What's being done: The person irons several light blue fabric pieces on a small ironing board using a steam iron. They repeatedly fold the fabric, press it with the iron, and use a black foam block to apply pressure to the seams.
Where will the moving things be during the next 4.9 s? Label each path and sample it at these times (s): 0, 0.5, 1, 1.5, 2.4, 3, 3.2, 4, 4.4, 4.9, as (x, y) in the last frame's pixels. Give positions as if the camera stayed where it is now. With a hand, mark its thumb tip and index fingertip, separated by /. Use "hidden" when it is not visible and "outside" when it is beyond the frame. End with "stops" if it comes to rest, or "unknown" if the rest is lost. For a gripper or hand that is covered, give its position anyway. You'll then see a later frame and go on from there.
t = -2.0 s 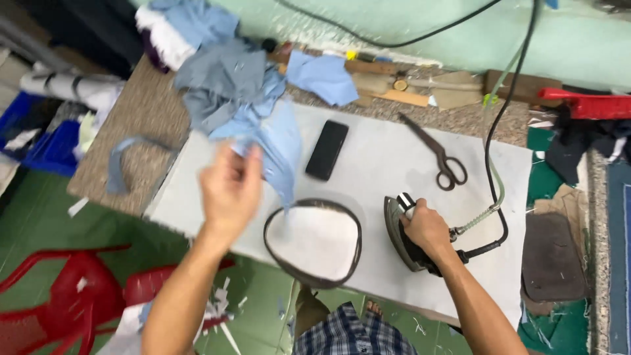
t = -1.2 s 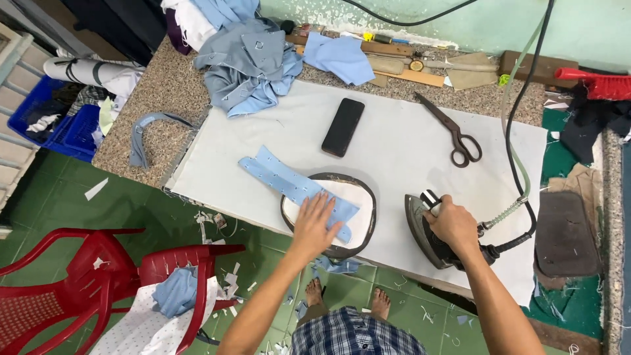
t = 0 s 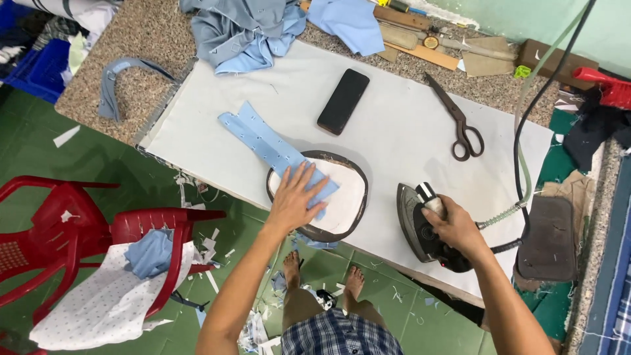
steam iron: (432, 229) (372, 204) (362, 192) (329, 162) (334, 178) (315, 159) (315, 160) (320, 167) (320, 167) (323, 173)
left hand: (329, 204)/(330, 179) (328, 201)/(330, 178) (326, 203)/(327, 176) (313, 229)/(287, 190) (290, 194)/(276, 173) (285, 200)/(276, 177) (285, 199)/(276, 178) (288, 194)/(273, 179) (293, 199)/(275, 183) (317, 243)/(316, 218)
right hand: (421, 213)/(434, 199) (359, 185)/(374, 174) (356, 182)/(372, 180) (318, 154)/(335, 150) (317, 162)/(334, 164) (301, 144)/(320, 147) (302, 143)/(320, 147) (304, 148)/(321, 146) (305, 145)/(322, 147) (302, 159)/(318, 156)

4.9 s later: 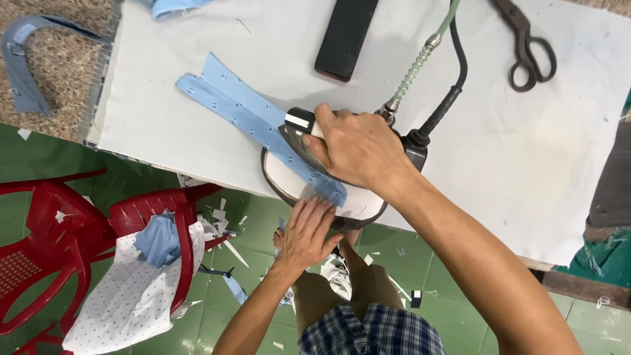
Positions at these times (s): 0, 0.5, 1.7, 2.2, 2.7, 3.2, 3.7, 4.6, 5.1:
light blue patterned shirt collar: (261, 123) (263, 122) (269, 126) (265, 123) (271, 131) stops
steam iron: (340, 156) (349, 155) (353, 168) (357, 182) (346, 194) (355, 194) (360, 197) (337, 196) (335, 195)
black rectangular foam block: (347, 32) (347, 32) (347, 32) (347, 32) (347, 32) (347, 32) outside (347, 14) (344, 43)
left hand: (343, 239)/(337, 207) (338, 233)/(340, 198) (332, 240)/(337, 202) (319, 245)/(321, 206) (306, 102)/(302, 68) (355, 77)/(354, 43) (343, 47)/(393, 28) (360, 47)/(378, 12) (343, 69)/(369, 46)
right hand: (307, 141)/(330, 130) (316, 148)/(336, 139) (340, 144)/(364, 143) (352, 149)/(379, 162) (335, 169)/(362, 184) (338, 171)/(358, 184) (364, 161)/(368, 186) (352, 169)/(361, 196) (352, 169)/(360, 194)

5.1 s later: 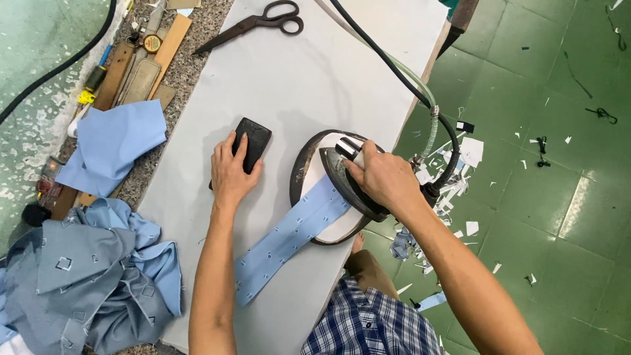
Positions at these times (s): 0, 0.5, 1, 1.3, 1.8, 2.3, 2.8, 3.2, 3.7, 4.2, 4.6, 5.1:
light blue patterned shirt collar: (296, 231) (296, 231) (296, 231) (296, 231) (296, 231) (296, 231) (296, 231) (296, 231) (296, 231) (304, 226) (352, 195) (362, 198)
steam iron: (365, 182) (368, 186) (383, 190) (421, 173) (365, 94) (355, 94) (357, 95) (360, 93) (361, 92) (357, 94) (357, 93) (369, 93)
black rectangular foam block: (242, 156) (241, 157) (253, 171) (335, 168) (363, 179) (362, 179) (363, 179) (364, 179) (287, 309) (276, 325) stops
left hand: (259, 160)/(246, 136) (261, 159)/(243, 136) (267, 165)/(245, 148) (356, 162)/(337, 137) (379, 168)/(359, 158) (379, 169)/(359, 157) (379, 169)/(360, 157) (380, 168)/(360, 157) (289, 293)/(266, 307) (318, 229)/(295, 237) (433, 181)/(407, 176) (386, 203)/(368, 191)
right hand: (347, 166)/(367, 162) (347, 167)/(367, 162) (362, 186)/(377, 178) (401, 181)/(400, 163) (337, 97)/(343, 78) (375, 107)/(353, 82) (340, 100)/(341, 80) (343, 97)/(346, 80) (343, 97)/(347, 78) (342, 97)/(345, 78) (335, 95)/(346, 77) (345, 94)/(338, 75)

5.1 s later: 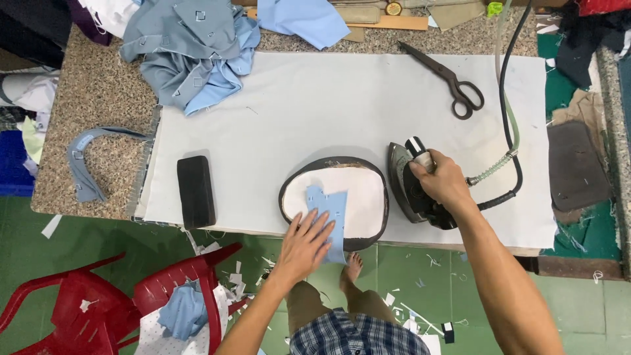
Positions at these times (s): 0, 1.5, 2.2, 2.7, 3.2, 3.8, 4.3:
light blue patterned shirt collar: (328, 225) (316, 229) (323, 243) (315, 228) (312, 221) (311, 216) (311, 215)
steam iron: (422, 187) (341, 209) (346, 209) (344, 207) (341, 222) (338, 217) (338, 211)
left hand: (331, 244)/(336, 224) (324, 240)/(312, 202) (348, 245)/(322, 191) (321, 224)/(319, 203) (316, 227)/(315, 195) stops
right hand: (411, 166)/(427, 156) (338, 174)/(358, 185) (339, 182)/(358, 176) (337, 179)/(356, 185) (333, 197)/(353, 203) stops

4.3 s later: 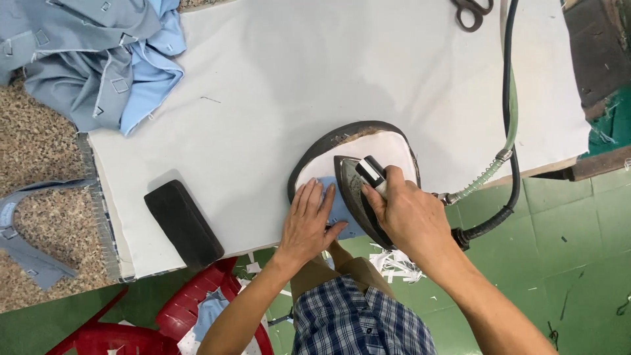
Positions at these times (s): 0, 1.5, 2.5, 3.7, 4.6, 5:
light blue patterned shirt collar: (341, 213) (355, 222) (340, 218) stops
steam iron: (382, 205) (371, 183) (354, 189) (346, 208) stops
black rectangular foam block: (183, 224) (183, 224) (205, 196) (239, 125) stops
left hand: (349, 220)/(335, 186) (349, 226)/(331, 191) (244, 211)/(207, 189) (252, 137)/(240, 112) stops
right hand: (366, 192)/(388, 183) (349, 180)/(371, 166) (327, 158)/(350, 157) (329, 180)/(349, 181) stops

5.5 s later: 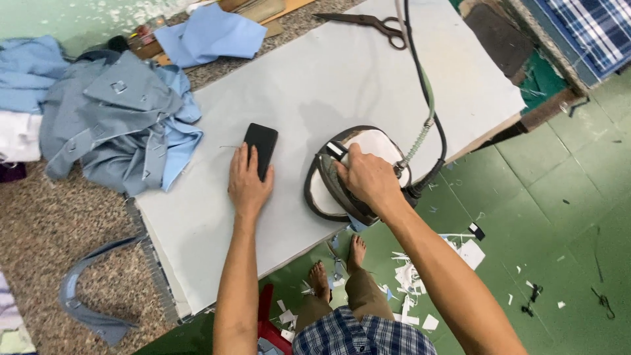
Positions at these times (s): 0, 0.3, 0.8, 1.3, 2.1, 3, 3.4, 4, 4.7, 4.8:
light blue patterned shirt collar: (357, 224) (357, 224) (357, 224) (357, 224) (357, 224) (341, 185) (351, 185) (359, 197) (363, 182) (333, 172)
steam iron: (359, 184) (360, 185) (379, 181) (470, 137) (443, 111) stops
black rectangular foam block: (255, 157) (255, 172) (278, 191) (380, 146) (376, 148) (256, 209) stops
left hand: (271, 167)/(255, 149) (272, 179)/(256, 161) (288, 198)/(264, 186) (369, 169)/(358, 157) (358, 169)/(352, 155) (351, 199)/(347, 191) (372, 196)/(370, 195) (361, 195)/(355, 177) (409, 221)/(364, 169) (375, 211)/(363, 179)
right hand: (336, 166)/(354, 166) (336, 167)/(355, 166) (355, 179)/(365, 170) (444, 128)/(451, 119) (396, 214)/(406, 213) (374, 208)/(365, 201) (474, 117)/(469, 94) (385, 197)/(393, 210) (388, 180)/(381, 169) (374, 220)/(368, 188)

